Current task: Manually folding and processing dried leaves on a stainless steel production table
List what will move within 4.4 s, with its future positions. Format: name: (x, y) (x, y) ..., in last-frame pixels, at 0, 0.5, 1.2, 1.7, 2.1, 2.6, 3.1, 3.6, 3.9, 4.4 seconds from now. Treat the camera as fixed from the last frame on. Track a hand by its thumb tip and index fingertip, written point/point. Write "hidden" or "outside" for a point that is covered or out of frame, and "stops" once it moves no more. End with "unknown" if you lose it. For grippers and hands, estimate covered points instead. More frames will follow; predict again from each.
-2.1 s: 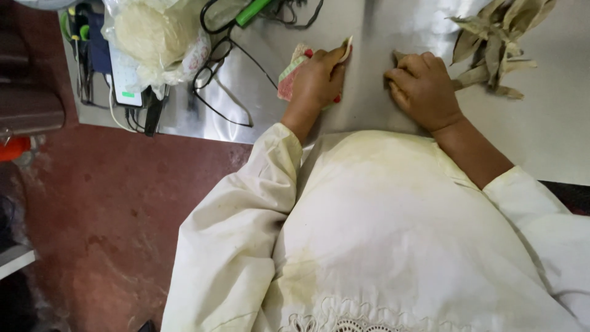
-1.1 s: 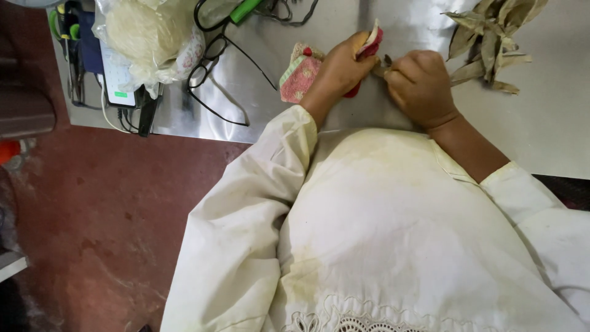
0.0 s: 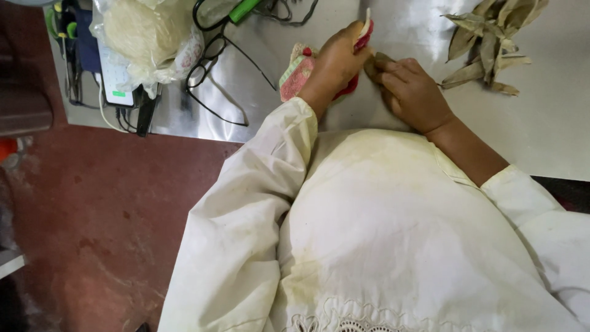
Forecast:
broad olive-brown dried leaf: (376, 66) (380, 63) (380, 59) (379, 59) (386, 68) (386, 75) (393, 69) stops
left hand: (370, 51)/(366, 34) (368, 52)/(375, 21) (355, 80)/(375, 58) (352, 55)/(367, 33) (349, 64)/(355, 64) (367, 74)/(372, 65) (364, 72)/(380, 53) (365, 73)/(382, 54) (370, 74)/(385, 56) (368, 83)/(389, 70)
right hand: (387, 83)/(372, 75) (386, 85)/(370, 68) (383, 81)/(378, 70) (385, 84)/(375, 64) (400, 69)/(386, 47) (392, 81)/(383, 49) (403, 74)/(387, 44) (394, 83)/(393, 53) (394, 83)/(396, 55) (398, 84)/(383, 53)

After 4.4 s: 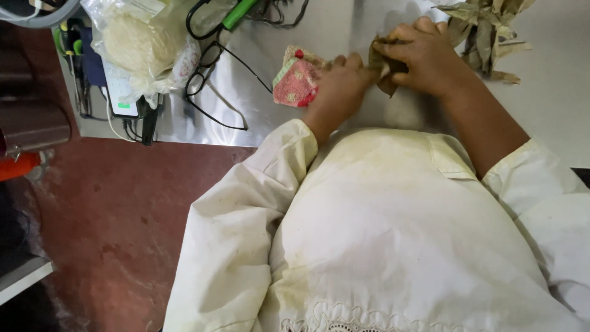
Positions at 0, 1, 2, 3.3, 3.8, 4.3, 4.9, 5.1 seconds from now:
red and white patterned cloth: (300, 78) (301, 78) (303, 80) (324, 88) (304, 89) stops
broad olive-brown dried leaf: (384, 65) (385, 64) (383, 65) (387, 79) (384, 76) stops
left hand: (362, 80)/(383, 66) (364, 88)/(382, 75) (366, 94)/(385, 83) (326, 63)/(332, 60) (372, 94)/(383, 84) (370, 80)/(382, 69) (364, 76)/(372, 68) (368, 88)/(382, 78)
right hand: (393, 79)/(375, 49) (392, 95)/(374, 44) (396, 85)/(375, 49) (408, 78)/(397, 68) (396, 83)/(385, 58) (397, 87)/(386, 60) (398, 85)/(395, 75) (396, 86)/(392, 77)

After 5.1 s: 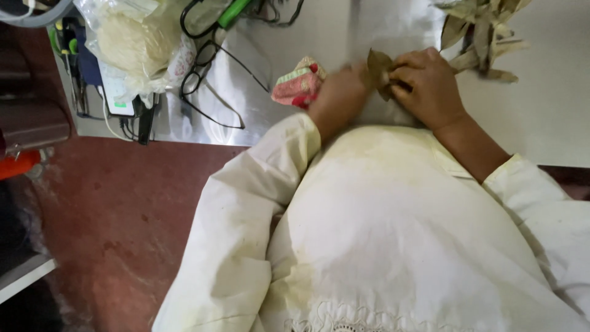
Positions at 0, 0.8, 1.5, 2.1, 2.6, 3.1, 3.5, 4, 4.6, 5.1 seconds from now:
red and white patterned cloth: (300, 85) (336, 80) (299, 90) (296, 88) (298, 86) stops
broad olive-brown dried leaf: (380, 72) (381, 73) (374, 59) (375, 62) (373, 61) (375, 60) (375, 60) (379, 60) (379, 55) (379, 55)
left hand: (363, 87)/(377, 77) (355, 53)/(353, 63) (366, 75)/(374, 72) (359, 66)/(370, 57) (364, 79)/(378, 70) (370, 84)/(375, 78) (368, 104)/(381, 96) (367, 76)/(381, 67) (377, 92)/(389, 81) (384, 84)/(388, 77)
right hand: (392, 85)/(388, 76) (391, 86)/(390, 73) (381, 79)/(375, 46) (383, 81)/(374, 46) (383, 84)/(371, 45) (383, 85)/(373, 46) (385, 85)/(374, 44) (393, 62)/(378, 59) (381, 66)/(372, 59) (386, 62)/(371, 58)

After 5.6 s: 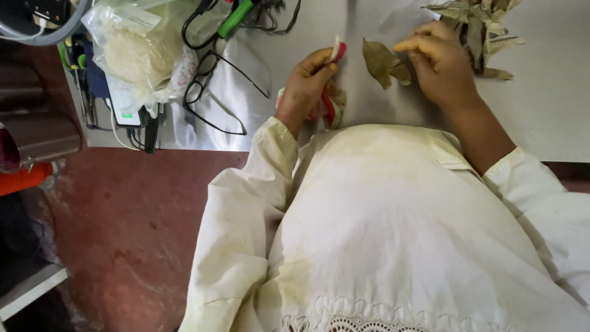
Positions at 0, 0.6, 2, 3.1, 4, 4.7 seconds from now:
red and white patterned cloth: (329, 95) (298, 90) (331, 89) (332, 90) (333, 90) (355, 93)
left hand: (336, 66)/(341, 51) (352, 64)/(376, 46) (340, 56)/(342, 54) (339, 56)/(337, 56) (339, 54)/(336, 56) (369, 74)/(373, 78)
right hand: (412, 56)/(394, 48) (397, 88)/(385, 74) (378, 68)/(374, 54) (370, 63)/(368, 58) unknown

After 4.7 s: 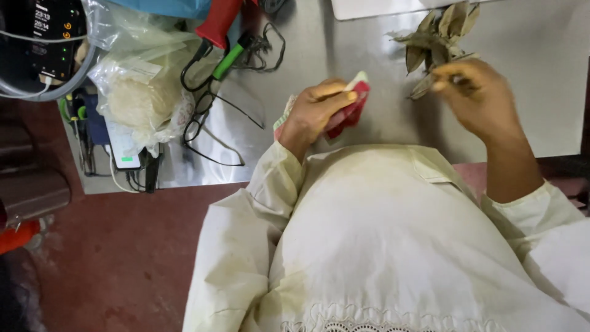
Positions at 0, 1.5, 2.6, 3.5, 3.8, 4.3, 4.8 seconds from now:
red and white patterned cloth: (345, 111) (282, 110) (326, 91) (335, 83) (339, 86) stops
long curled dried leaf: (441, 55) (441, 55) (398, 82) (359, 100) (361, 100) (365, 107) (365, 110)
left hand: (356, 93)/(359, 97) (256, 105)/(280, 86) (349, 93)/(342, 85) (351, 85)/(346, 90) (354, 91)/(352, 90) (349, 91)/(347, 94) (349, 91)/(344, 100)
right hand: (434, 87)/(434, 73) (334, 135)/(317, 123) (400, 91)/(407, 84) (358, 107)/(369, 107) (364, 104)/(365, 98) (373, 94)/(368, 85) (362, 109)/(365, 95)

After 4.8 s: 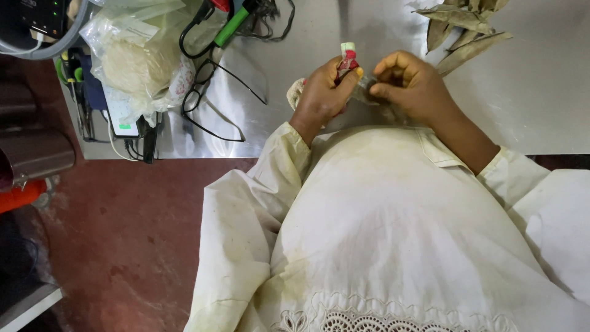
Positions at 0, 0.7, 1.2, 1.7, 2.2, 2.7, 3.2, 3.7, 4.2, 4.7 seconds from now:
red and white patterned cloth: (347, 66) (335, 66) (322, 75) (342, 62) (317, 89) (314, 90) (321, 94) (321, 98) (318, 98) (317, 83)
long curled dried leaf: (374, 92) (370, 88) (368, 85) (377, 74) (369, 56) (368, 68) (371, 67) (371, 65) (371, 63) (366, 61)
left hand: (359, 70)/(352, 80) (366, 68)/(349, 47) (341, 50)/(324, 48) (344, 73)/(358, 58) (344, 97)/(350, 89) (347, 91)/(345, 90) (353, 99)/(358, 92) (358, 107)/(376, 95) (355, 104)/(364, 94) (353, 79)/(347, 62)
right hand: (371, 91)/(376, 76) (387, 83)/(372, 81) (365, 107)/(368, 78) (378, 91)/(375, 75) (370, 85)/(362, 73) (363, 88)/(370, 65) (354, 92)/(367, 56) (367, 85)/(371, 47) (363, 82)/(365, 63) (363, 74)/(370, 69)

